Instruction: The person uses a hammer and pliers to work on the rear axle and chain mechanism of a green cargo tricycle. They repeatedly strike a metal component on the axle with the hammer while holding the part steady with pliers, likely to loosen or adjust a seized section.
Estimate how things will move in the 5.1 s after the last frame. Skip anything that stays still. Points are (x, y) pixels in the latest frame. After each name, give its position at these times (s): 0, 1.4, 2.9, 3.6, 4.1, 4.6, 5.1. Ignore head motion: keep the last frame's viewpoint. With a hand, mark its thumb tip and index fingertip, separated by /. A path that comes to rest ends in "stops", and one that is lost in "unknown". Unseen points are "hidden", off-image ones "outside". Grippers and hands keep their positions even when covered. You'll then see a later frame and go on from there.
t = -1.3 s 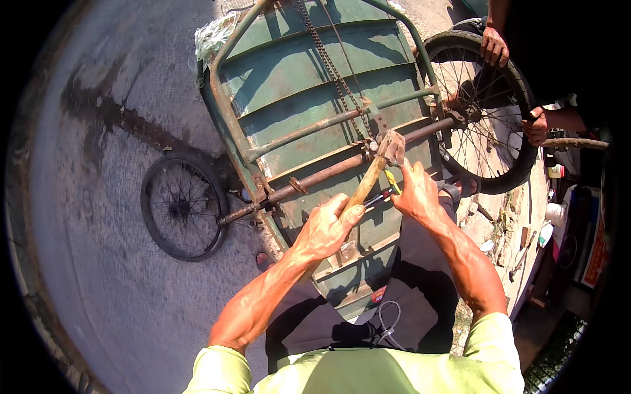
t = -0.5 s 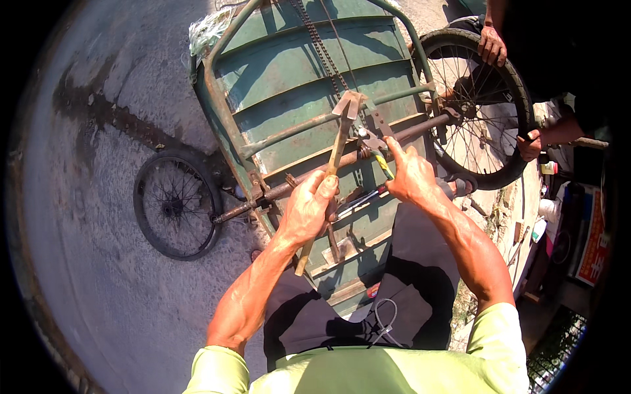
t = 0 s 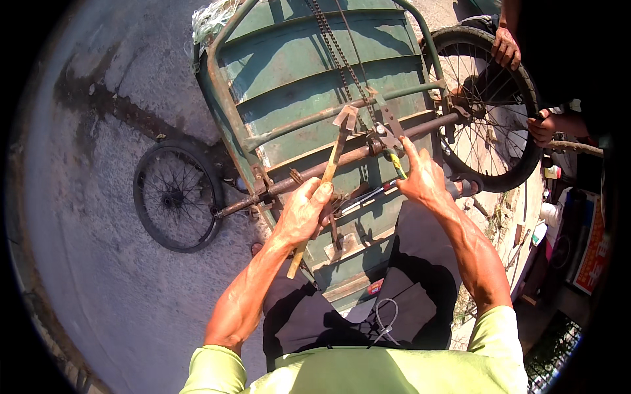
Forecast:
wooden-handled claw hammer: (330, 169) (334, 158) (332, 212) (320, 219) stops
yellow-green handled pliers: (394, 158) (386, 147) (409, 212) (399, 213) stops
long metal punch pin: (381, 130) hidden (383, 181) (383, 186) stops
rusty tricycle axle with sprocket: (345, 159) (345, 159) (345, 159) (352, 156) (354, 153) stops
left hand: (329, 181)/(329, 199) (330, 162)/(335, 186) (335, 228)/(327, 215) (372, 165)/(356, 143) (369, 160)/(355, 150) (375, 163)/(357, 143) (368, 162)/(354, 143)
right hand: (402, 182)/(403, 137) (407, 167)/(395, 126) (396, 230)/(406, 201) (395, 231)/(403, 207) (399, 232)/(407, 204) stops

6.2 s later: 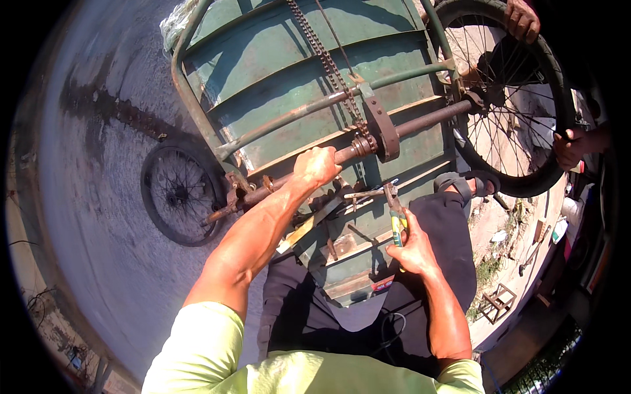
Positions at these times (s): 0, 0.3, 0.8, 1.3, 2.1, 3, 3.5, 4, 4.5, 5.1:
wooden-handled claw hammer: (312, 223) (312, 223) (323, 214) (328, 217) (286, 179) (281, 176) (283, 138) (295, 161) stops
yellow-green handled pliers: (396, 220) (412, 210) (397, 174) (383, 162) (366, 153) (363, 133) (356, 122) (365, 151) (369, 152) (366, 147)
long metal punch pin: (367, 194) (380, 172) (377, 142) (356, 131) (338, 123) (332, 111) (328, 104) (335, 114) (341, 125) (340, 122)
rusty tricycle axle with sprocket: (342, 156) (341, 154) (328, 161) stops
left hand: (338, 169)/(329, 161) (340, 168)/(330, 158) (325, 222)/(314, 209) (325, 230)/(317, 220) (272, 205)/(279, 194) (257, 193)/(274, 195) (263, 147)/(284, 161) (278, 176)/(283, 182) (282, 187)/(294, 180) (282, 181)/(293, 183)
right hand: (392, 248)/(405, 209) (401, 237)/(419, 193) (409, 207)/(407, 149) (402, 193)/(389, 132) (389, 181)/(374, 125) (390, 156)/(374, 105) (377, 159)/(372, 100) (395, 174)/(378, 118) (396, 180)/(382, 123) (393, 176)/(380, 119)

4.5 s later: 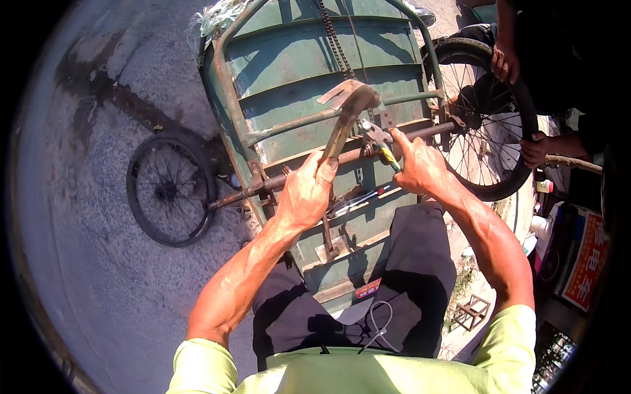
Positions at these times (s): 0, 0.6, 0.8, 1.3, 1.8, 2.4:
left hand: (336, 160)/(332, 163) (332, 157)/(328, 167) (331, 153)/(324, 169) (327, 154)/(329, 164) (328, 156)/(327, 163) (325, 151)/(327, 167)

